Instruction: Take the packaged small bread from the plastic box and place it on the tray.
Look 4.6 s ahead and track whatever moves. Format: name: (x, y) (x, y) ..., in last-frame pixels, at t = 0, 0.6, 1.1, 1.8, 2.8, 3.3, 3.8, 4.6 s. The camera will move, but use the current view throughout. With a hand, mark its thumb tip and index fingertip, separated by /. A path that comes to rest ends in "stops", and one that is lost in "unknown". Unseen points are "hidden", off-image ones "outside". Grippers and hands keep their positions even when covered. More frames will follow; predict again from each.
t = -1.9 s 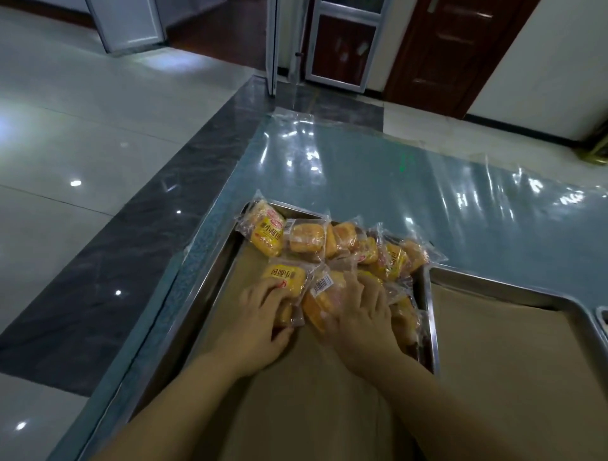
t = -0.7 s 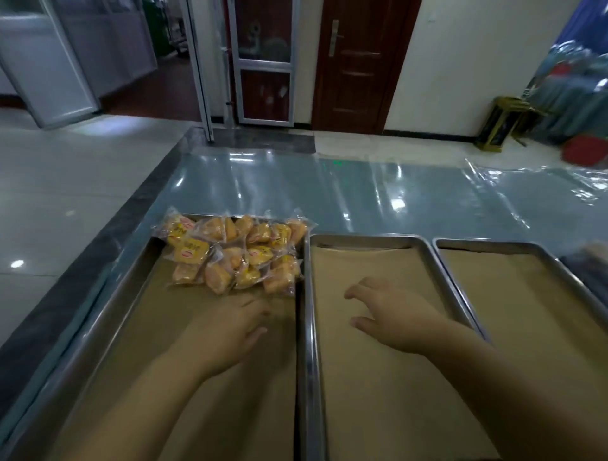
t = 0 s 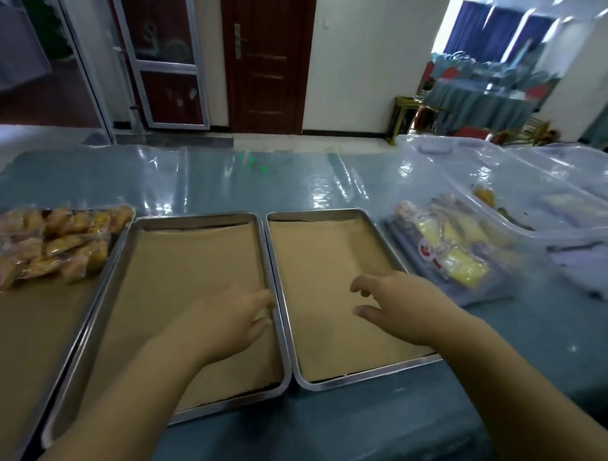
packaged small breads: hidden hidden (414, 209) (414, 209) (449, 182) (451, 198) (456, 184) (498, 139)
packaged small breads: (485, 196) (485, 196) (485, 196) (485, 196) (495, 187) (491, 195) (492, 191) (528, 149)
left hand: (274, 312)/(280, 297) (430, 202)/(421, 199) (503, 174)/(492, 171) (430, 180)/(430, 183) (450, 187)/(443, 172) (461, 193)/(440, 187) (461, 185)/(451, 176) (493, 149)/(487, 121)
right hand: (346, 305)/(343, 284) (486, 203)/(477, 192) (523, 190)/(512, 187) (479, 185)/(457, 181) (495, 188)/(486, 180) (498, 194)/(483, 186) (497, 189)/(484, 183) (520, 148)/(517, 136)

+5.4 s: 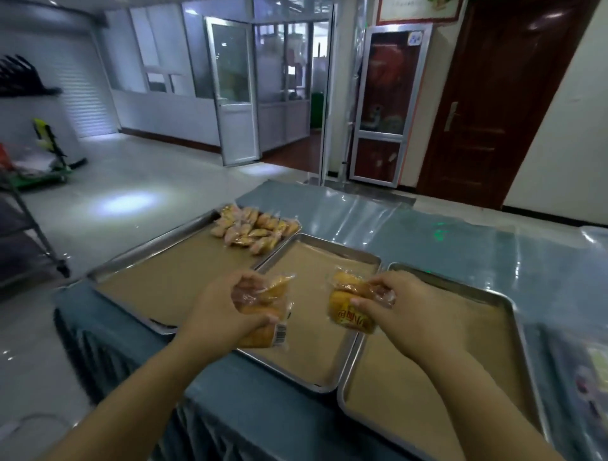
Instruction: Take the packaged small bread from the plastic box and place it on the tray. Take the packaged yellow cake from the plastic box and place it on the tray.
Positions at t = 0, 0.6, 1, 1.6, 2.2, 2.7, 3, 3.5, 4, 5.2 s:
packaged small breads: (263, 311) (160, 254) (161, 250) (196, 229) (213, 226) (218, 225) (206, 217) (208, 220) (208, 220) hidden
packaged small breads: (356, 300) (237, 259) (221, 254) (210, 235) (208, 236) (212, 239) (214, 240) (214, 240) (214, 240) hidden
left hand: (276, 326)/(269, 285) (168, 260)/(164, 237) (164, 251)/(162, 234) (192, 227)/(195, 215) (206, 226)/(209, 207) (213, 222)/(215, 205) (197, 215)/(201, 201) (204, 249)/(214, 239) (262, 305)/(278, 290) outside
right hand: (353, 299)/(361, 285) (235, 257)/(244, 252) (221, 249)/(227, 249) (212, 229)/(214, 233) (210, 236)/(220, 222) (215, 237)/(226, 224) (214, 228)/(225, 220) (235, 267)/(252, 260) (304, 338)/(332, 330) outside

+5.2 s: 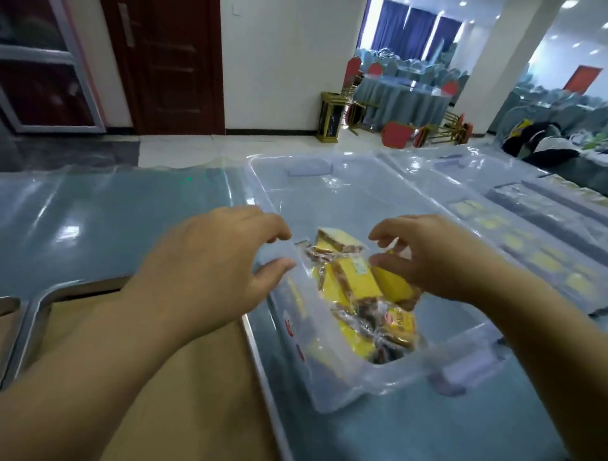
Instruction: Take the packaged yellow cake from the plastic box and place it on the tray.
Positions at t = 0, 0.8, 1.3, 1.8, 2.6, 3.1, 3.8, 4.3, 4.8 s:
packaged yellow cakes: (344, 280) (344, 280) (352, 281) (352, 263) (338, 264) (345, 233) (236, 198) hidden outside
packaged yellow cakes: (395, 284) (395, 284) (396, 289) (396, 282) (367, 301) (377, 265) (404, 116) outside outside
single packaged small bread: (399, 324) (399, 324) (399, 324) (399, 324) (396, 339) (377, 275) (386, 177) outside outside
left hand: (298, 258)/(291, 240) (353, 254)/(335, 245) (356, 276)/(331, 261) (346, 253)/(338, 227) (329, 250)/(337, 224) (337, 224)/(336, 195) (220, 189)/(172, 82) unknown
right hand: (365, 257)/(364, 238) (391, 256)/(383, 246) (394, 259)/(380, 248) (395, 259)/(368, 242) (401, 341)/(351, 322) (390, 289)/(381, 259) (378, 219)/(389, 144) outside outside

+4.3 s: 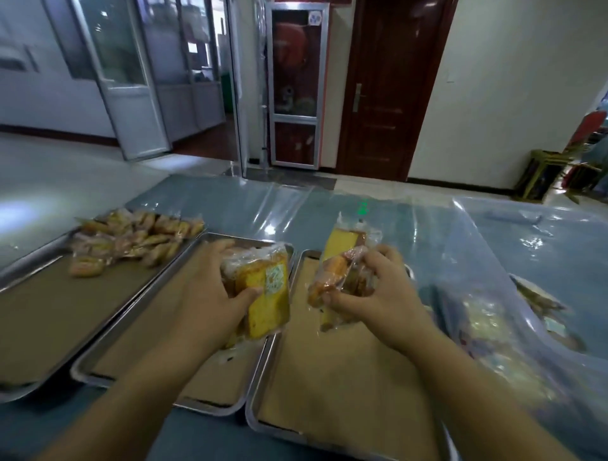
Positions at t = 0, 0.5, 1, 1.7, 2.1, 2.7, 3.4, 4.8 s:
packaged yellow cakes: (257, 294) (198, 289) (223, 247) (252, 262) (249, 256) stops
packaged yellow cakes: (344, 255) (263, 262) (262, 250) (276, 259) stops
single packaged small bread: (337, 278) (255, 263) (253, 245) (272, 251) (277, 244) (196, 258) (128, 273) hidden
left hand: (263, 287)/(242, 243) (206, 281)/(189, 262) (228, 245)/(222, 231) (248, 271)/(254, 255) (253, 263)/(254, 248) (197, 270)/(196, 258) (123, 282)/(123, 275) (371, 354)/(369, 342)
right hand: (323, 299)/(339, 265) (245, 277)/(254, 260) (249, 253)/(259, 241) (269, 261)/(276, 247) (271, 253)/(277, 239) (203, 264)/(218, 261) (169, 278)/(184, 271) (433, 356)/(435, 336)

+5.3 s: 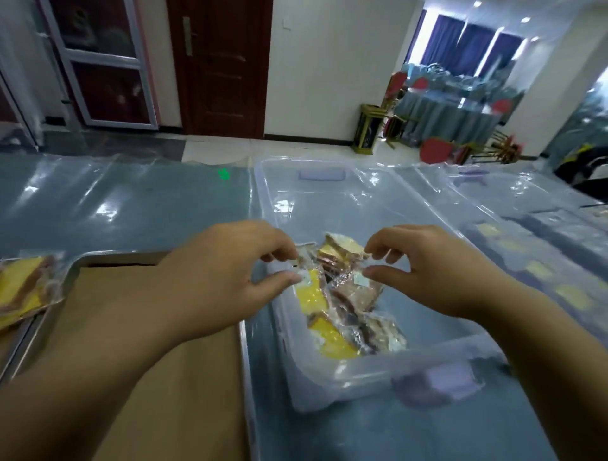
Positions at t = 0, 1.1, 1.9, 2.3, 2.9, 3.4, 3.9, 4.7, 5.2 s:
packaged yellow cakes: (321, 316) (321, 316) (326, 306) (322, 355) (317, 345) (338, 240) (235, 204) outside outside
packaged yellow cakes: (341, 251) (338, 244) (347, 240) (354, 252) (352, 253) (369, 224) (336, 152) outside outside
left hand: (306, 276)/(303, 261) (309, 280)/(301, 267) (335, 275)/(329, 255) (335, 326)/(340, 307) (319, 321)/(319, 301) (328, 236)/(324, 225) (230, 219)/(198, 197) outside outside
right hand: (361, 270)/(361, 253) (338, 268)/(333, 234) (360, 235)/(351, 228) (382, 251)/(360, 247) (375, 255)/(350, 255) (389, 215)/(369, 199) (369, 146)/(361, 106) outside outside

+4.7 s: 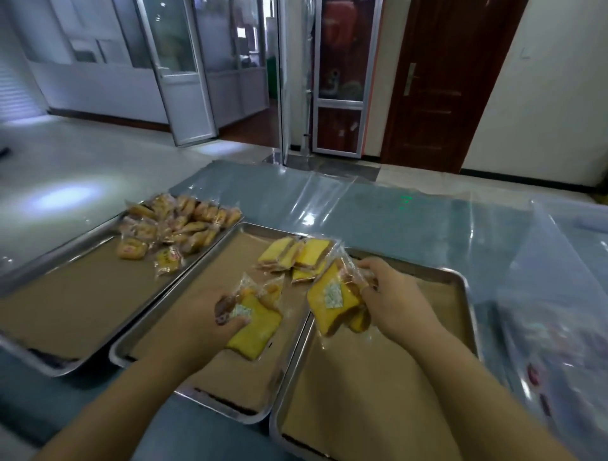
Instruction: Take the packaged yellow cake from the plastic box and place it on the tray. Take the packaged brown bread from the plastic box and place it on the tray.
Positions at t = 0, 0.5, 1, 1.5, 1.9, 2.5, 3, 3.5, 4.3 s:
packaged yellow cakes: (281, 253) (281, 253) (281, 253) (254, 235) (246, 233) (248, 238) (248, 238) hidden hidden
packaged yellow cakes: (255, 317) (235, 233) (261, 236) (266, 240) (263, 235) (272, 246) (272, 246) hidden hidden
packaged yellow cakes: (338, 298) (275, 240) (279, 244) (280, 255) (286, 255) (286, 255) (286, 255) hidden hidden
left hand: (248, 318)/(235, 305) (233, 233)/(220, 232) (258, 236)/(255, 226) (263, 238)/(258, 228) (260, 244)/(255, 232) (343, 317)/(338, 292) (607, 385)/(572, 342) outside (587, 382)/(572, 374)
right hand: (360, 280)/(353, 260) (287, 231)/(285, 221) (273, 241)/(277, 236) (273, 242)/(280, 235) (287, 244)/(297, 237) (409, 316)/(416, 294) outside outside outside

